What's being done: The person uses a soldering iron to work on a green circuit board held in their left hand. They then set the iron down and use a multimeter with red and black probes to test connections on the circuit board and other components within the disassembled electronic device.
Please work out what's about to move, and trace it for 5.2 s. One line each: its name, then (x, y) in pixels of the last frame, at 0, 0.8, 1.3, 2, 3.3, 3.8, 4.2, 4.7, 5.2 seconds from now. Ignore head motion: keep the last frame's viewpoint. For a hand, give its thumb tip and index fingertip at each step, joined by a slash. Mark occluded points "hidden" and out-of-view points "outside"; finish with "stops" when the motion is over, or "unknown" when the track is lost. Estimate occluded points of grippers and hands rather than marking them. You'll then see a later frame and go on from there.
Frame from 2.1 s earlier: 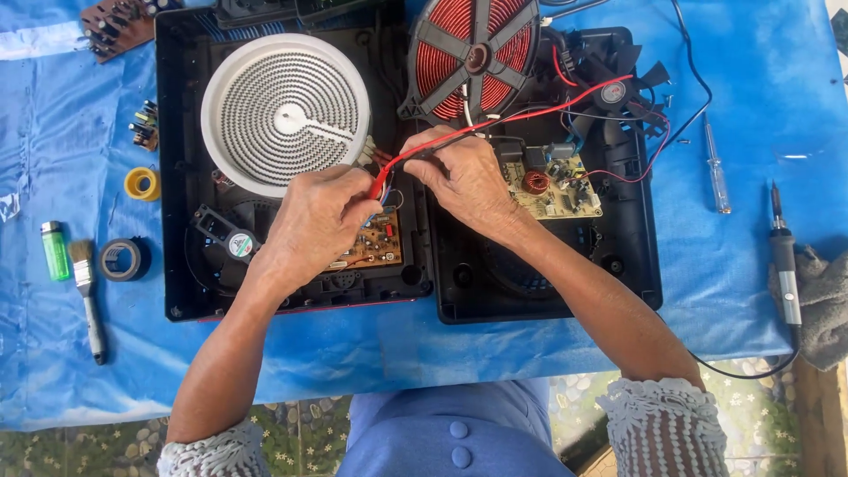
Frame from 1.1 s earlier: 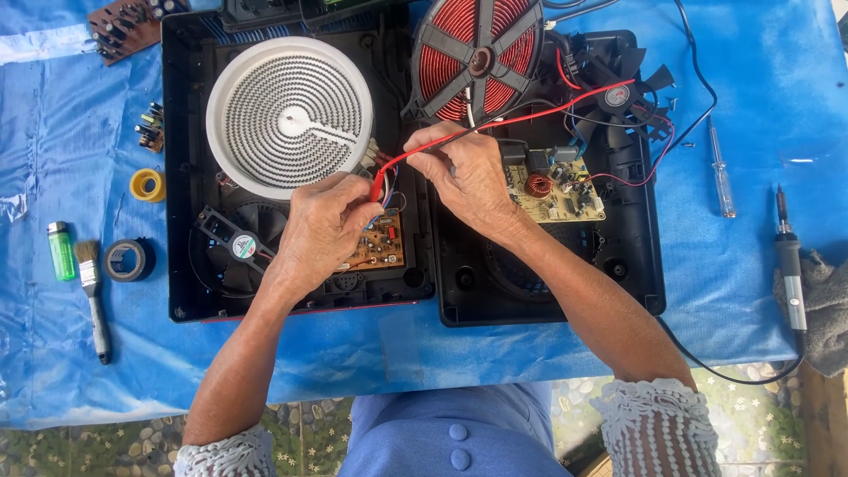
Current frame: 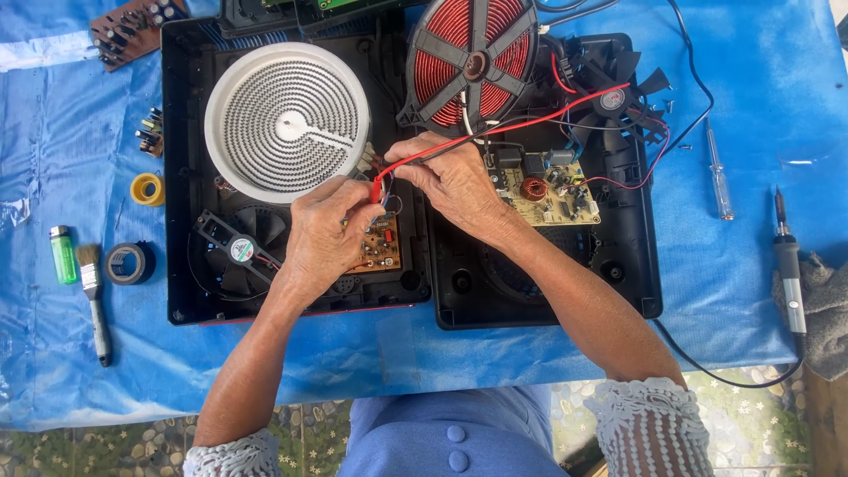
red multimeter probe with lead: (375, 192) (380, 196) (384, 198) (375, 192) (377, 201) (385, 222) (390, 230) stops
left hand: (383, 203)/(378, 198) (385, 206)/(383, 200) (388, 207)/(383, 208) (386, 200)/(379, 196) (384, 209)/(382, 205) (391, 238)/(385, 235) (391, 247)/(383, 244) stops

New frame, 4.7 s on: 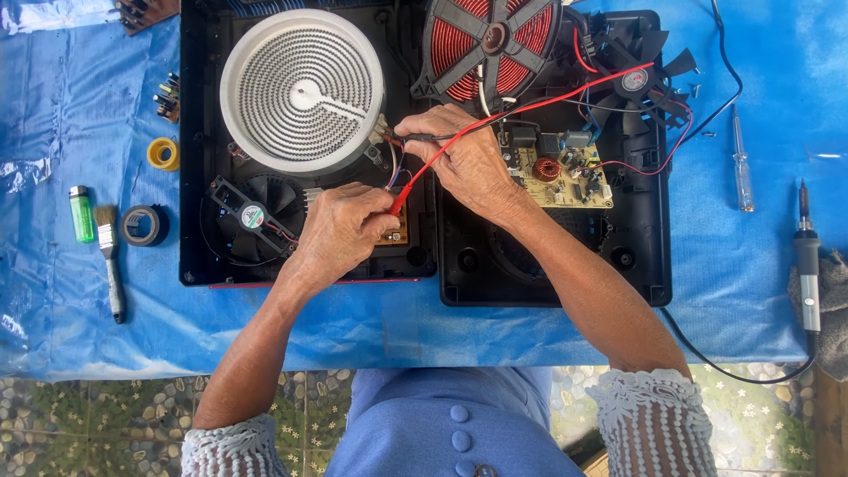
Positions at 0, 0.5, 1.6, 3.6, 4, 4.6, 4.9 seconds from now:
red multimeter probe with lead: (400, 200) (401, 201) (385, 168) hidden hidden outside outside
black multimeter probe with lead: (419, 136) (420, 137) (443, 112) hidden hidden hidden outside
left hand: (400, 217)/(392, 216) (402, 218)/(393, 215) (402, 188)/(393, 186) outside outside outside outside/(644, 7)
right hand: (403, 137)/(397, 130) (403, 138)/(397, 131) (439, 129)/(433, 129) unknown

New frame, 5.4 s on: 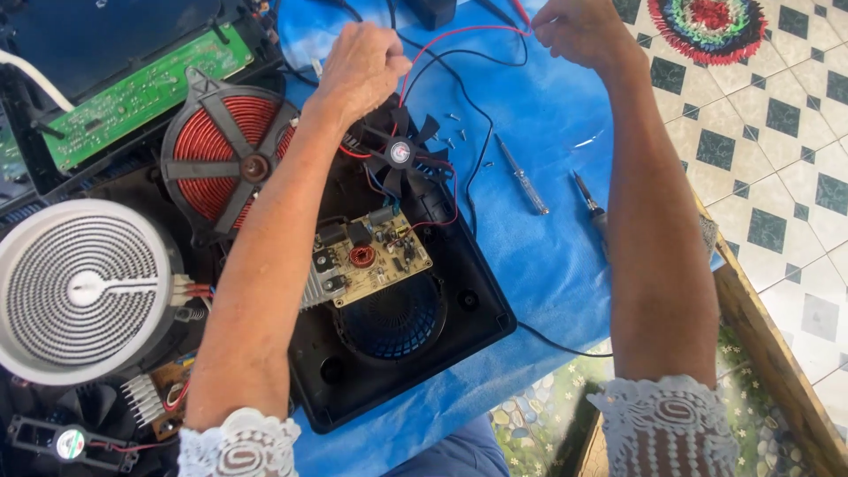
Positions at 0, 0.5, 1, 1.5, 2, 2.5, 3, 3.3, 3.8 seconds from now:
copper induction coil in black frame: (253, 167) (253, 167) (252, 171) (257, 168) (255, 175) (250, 193) (254, 196) (268, 175) (252, 169)
left hand: (402, 62)/(394, 76) (258, 142)/(255, 125) (174, 181)/(164, 165) (175, 179)/(176, 160) (174, 203)/(172, 182) (190, 247)/(181, 222) (194, 230)/(185, 214) (192, 180)/(191, 174) (167, 150)/(173, 150)
right hand: (539, 29)/(529, 30) (452, 190)/(443, 172) (361, 157)/(371, 155) (292, 95)/(294, 105) (274, 94)/(271, 95) (288, 122)/(266, 127) (277, 116)/(271, 126) (310, 99)/(295, 99) (364, 171)/(357, 172)

